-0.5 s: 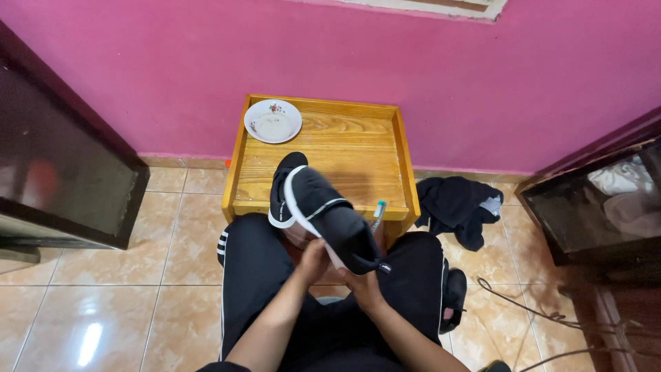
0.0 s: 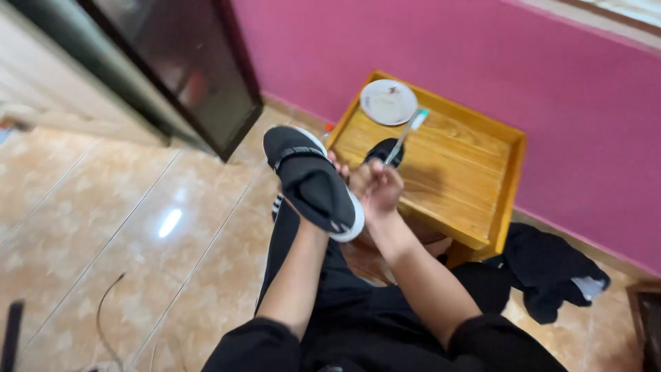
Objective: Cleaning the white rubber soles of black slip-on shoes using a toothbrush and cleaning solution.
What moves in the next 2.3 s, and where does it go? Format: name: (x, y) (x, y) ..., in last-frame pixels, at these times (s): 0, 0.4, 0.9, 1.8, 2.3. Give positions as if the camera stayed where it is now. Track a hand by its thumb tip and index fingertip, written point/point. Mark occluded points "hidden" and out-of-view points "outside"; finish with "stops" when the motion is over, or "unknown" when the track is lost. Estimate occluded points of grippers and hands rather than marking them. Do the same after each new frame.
black slip-on shoe with white sole: (313, 183) (285, 155) (379, 175) (500, 207) (475, 190)
clear toothbrush with green bristles: (402, 143) (469, 210) (434, 180) (583, 244) (560, 220)
left hand: (298, 171)/(316, 161) (285, 138)/(314, 136) (356, 145)/(388, 149) (476, 112)/(527, 129) (437, 108)/(495, 127)
right hand: (382, 167)/(380, 175) (445, 245)/(436, 251) (378, 228)/(408, 194) (469, 287)/(524, 241) (472, 260)/(505, 218)

